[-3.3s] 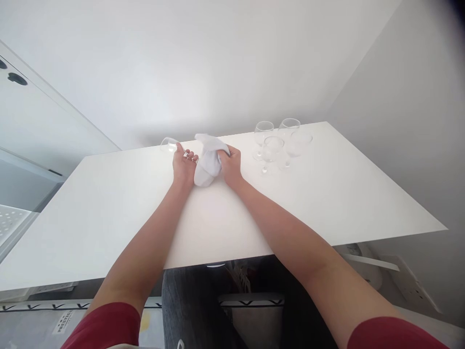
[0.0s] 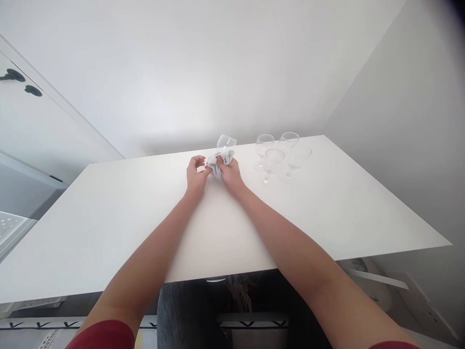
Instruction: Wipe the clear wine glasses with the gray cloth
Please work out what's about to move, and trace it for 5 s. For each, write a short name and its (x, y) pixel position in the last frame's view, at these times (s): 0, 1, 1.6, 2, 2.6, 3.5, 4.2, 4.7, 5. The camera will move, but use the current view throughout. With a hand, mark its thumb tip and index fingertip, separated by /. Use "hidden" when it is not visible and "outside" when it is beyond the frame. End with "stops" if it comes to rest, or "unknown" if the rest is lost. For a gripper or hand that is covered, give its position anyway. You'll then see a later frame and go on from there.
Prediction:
gray cloth: (218, 160) (221, 163) (219, 167) (215, 169) (206, 178) (267, 222) (292, 228) (311, 233) (325, 214)
clear wine glass: (224, 148) (192, 157) (194, 157) (191, 157) (197, 160) (266, 187) (308, 181) stops
left hand: (212, 169)/(207, 160) (185, 153)/(193, 152) (192, 157)/(197, 148) (188, 155)/(188, 144) (202, 158)/(194, 143) (208, 165)/(217, 154) (213, 168)/(224, 175) (221, 180)/(206, 191) (226, 182)/(205, 187)
right hand: (214, 155)/(214, 159) (224, 151)/(219, 155) (217, 160)/(218, 165) (218, 170)/(212, 167) (207, 185)/(204, 184) (279, 228)/(254, 203) (319, 226)/(289, 196) (325, 241)/(313, 238) (329, 216)/(322, 216)

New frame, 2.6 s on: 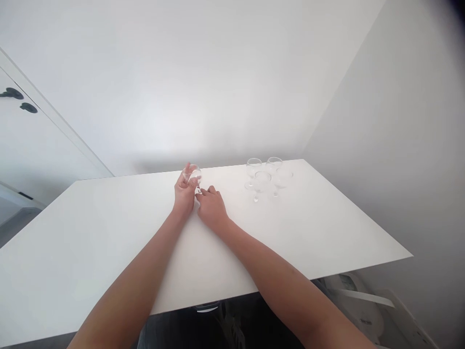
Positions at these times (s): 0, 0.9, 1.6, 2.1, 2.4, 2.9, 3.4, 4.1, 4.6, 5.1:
gray cloth: (200, 197) (259, 241) (282, 247) (299, 251) (310, 232) (313, 218) (307, 215) (286, 210) hidden hidden
clear wine glass: (193, 179) (257, 206) (293, 201) (293, 201) (293, 201) (293, 201) (293, 201) (286, 202) (280, 199) (269, 201)
clear wine glass: (282, 179) (282, 179) (282, 179) (282, 179) (282, 179) (282, 179) (282, 179) (277, 177) (272, 176) (262, 183)
clear wine glass: (260, 184) (260, 184) (260, 184) (260, 184) (260, 184) (260, 184) (260, 184) (254, 182) (253, 182) (237, 190)
clear wine glass: (253, 170) (253, 170) (253, 170) (253, 170) (253, 170) (253, 170) (253, 170) (247, 168) (248, 168) (232, 176)
clear wine glass: (273, 168) (273, 168) (273, 168) (273, 168) (273, 168) (273, 168) (273, 168) (268, 166) (266, 165) (257, 172)
left hand: (198, 178)/(191, 164) (204, 185)/(212, 174) (208, 188)/(218, 195) (216, 199)/(200, 210) (220, 202)/(200, 206) (221, 204)/(201, 205) (234, 209)/(235, 199) (255, 204)/(254, 190) (251, 200)/(250, 198) (237, 206)/(237, 202)
right hand: (201, 204)/(198, 202) (270, 247)/(246, 221) (306, 244)/(278, 215) (312, 258)/(302, 256) (313, 233)/(308, 234) (304, 215)/(307, 217) (297, 222)/(289, 197) (277, 219)/(267, 195) (271, 214)/(261, 194) (259, 215)/(249, 201)

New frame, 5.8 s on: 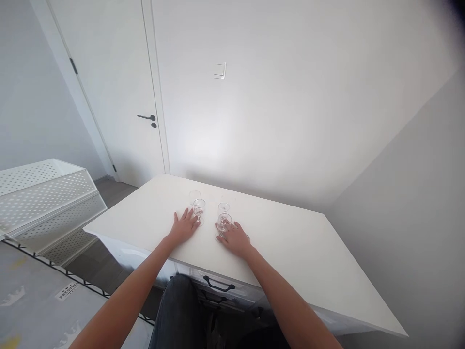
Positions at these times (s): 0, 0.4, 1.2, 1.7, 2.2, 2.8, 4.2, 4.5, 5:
gray cloth: hidden hidden hidden hidden (238, 233) (250, 225) (261, 242) (271, 241) (269, 244)
clear wine glass: (222, 227) (190, 220) (190, 220) (188, 219) (188, 219) (188, 219) (188, 219) (188, 219) (213, 218)
clear wine glass: (225, 218) (192, 212) (191, 212) (190, 208) stops
clear wine glass: (198, 208) (177, 205) stops
clear wine glass: (195, 200) (171, 205) (166, 206) (167, 200) stops
clear wine glass: (224, 209) (194, 203) (192, 203) (193, 199) stops
left hand: (198, 223)/(199, 219) (180, 216)/(177, 211) (177, 217)/(172, 211) (171, 227)/(167, 217) (170, 232)/(167, 224) (170, 231)/(168, 224) (172, 231)/(169, 224) (187, 227)/(177, 218) (220, 225)/(215, 215)
right hand: (218, 237)/(217, 228) (187, 230)/(189, 220) (188, 231)/(189, 223) (189, 236)/(192, 220) (238, 233)/(239, 232) (257, 225)/(258, 222) (270, 240)/(272, 237) (277, 240)/(281, 238) (278, 241)/(278, 237)

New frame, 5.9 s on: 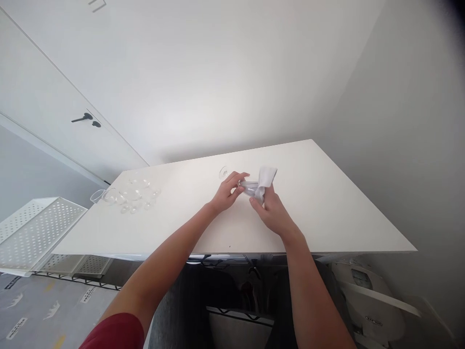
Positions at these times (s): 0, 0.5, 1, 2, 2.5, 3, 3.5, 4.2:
gray cloth: (262, 184) (265, 186) (269, 185) (275, 183) (273, 182) (274, 183) (273, 183) (270, 186)
clear wine glass: (241, 183) (243, 182) (245, 184) (246, 184) (246, 184) (249, 186) (249, 184) (252, 183)
left hand: (242, 188)/(249, 178) (247, 192)/(250, 177) (251, 193)/(252, 176) (251, 192)/(252, 176) (254, 194)/(254, 176) (256, 196)/(257, 178) (254, 194)/(256, 177) (252, 188)/(248, 172)
right hand: (252, 199)/(251, 180) (267, 180)/(264, 177) (264, 184)/(261, 191) (273, 180)/(264, 178) (269, 180)/(261, 180) (265, 182)/(262, 188) (258, 188)/(260, 184) (261, 189)/(266, 179)

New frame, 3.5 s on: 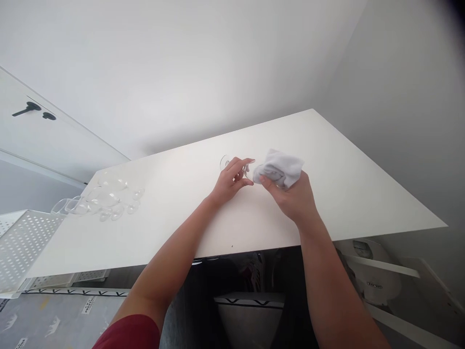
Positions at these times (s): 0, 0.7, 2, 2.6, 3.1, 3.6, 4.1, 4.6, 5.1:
gray cloth: (280, 169) (275, 172) (276, 158) (264, 174) (264, 175) (250, 176) (236, 191) (238, 187) (267, 171)
clear wine glass: (248, 172) (252, 170) (252, 161) (249, 183) (255, 183) (254, 163) (230, 171) (228, 171) (225, 165)
left hand: (255, 184)/(255, 162) (252, 177)/(245, 157) (243, 169)/(240, 183) (253, 188)/(246, 195) (251, 190)/(241, 199) (244, 185)/(251, 166) (222, 175)/(245, 166) (223, 180)/(241, 163) (223, 175)/(225, 153)
right hand: (261, 177)/(262, 170) (264, 178)/(269, 164) (263, 171)/(257, 161) (255, 181)/(263, 149) (254, 178)/(260, 153) (238, 182)/(244, 167) (231, 189)/(231, 187) (237, 192)/(236, 187) (273, 160)/(268, 163)

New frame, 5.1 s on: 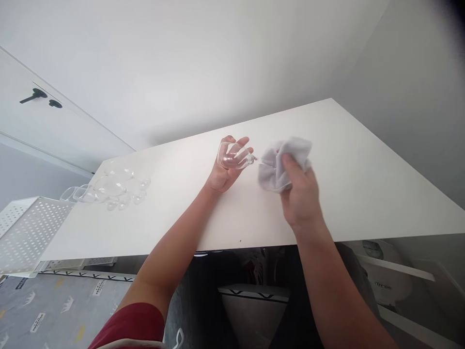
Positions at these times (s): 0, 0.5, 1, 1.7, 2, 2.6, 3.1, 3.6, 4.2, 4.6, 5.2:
gray cloth: (282, 163) (278, 163) (271, 176) (253, 189) (249, 191) (246, 191) (248, 189) (249, 190) (241, 191) (256, 180) (267, 156)
clear wine glass: (235, 156) (237, 154) (230, 151) (239, 148) (245, 143) (263, 137) stops
clear wine glass: (126, 193) (126, 193) (126, 193) (126, 193) (126, 193) (126, 193) (126, 193) (126, 193) (125, 192) (173, 178) (229, 163)
left hand: (234, 166)/(235, 143) (231, 164)/(241, 144) (218, 151)/(230, 134) (247, 155)/(239, 135) (250, 156)/(239, 139) (252, 158)/(243, 141) (213, 159)/(212, 163) (119, 216)/(120, 215) (114, 198)/(125, 192) (165, 183)/(170, 179) (241, 174)/(234, 154)
right hand: (290, 151)/(283, 154) (261, 172)/(269, 168) (274, 160)/(271, 175) (256, 196)/(252, 192) (250, 197)/(249, 189) (249, 198)/(247, 187) (250, 194)/(250, 187) (253, 195)/(250, 189) (245, 183)/(241, 181) (274, 158)/(258, 168) (267, 169)/(275, 152)

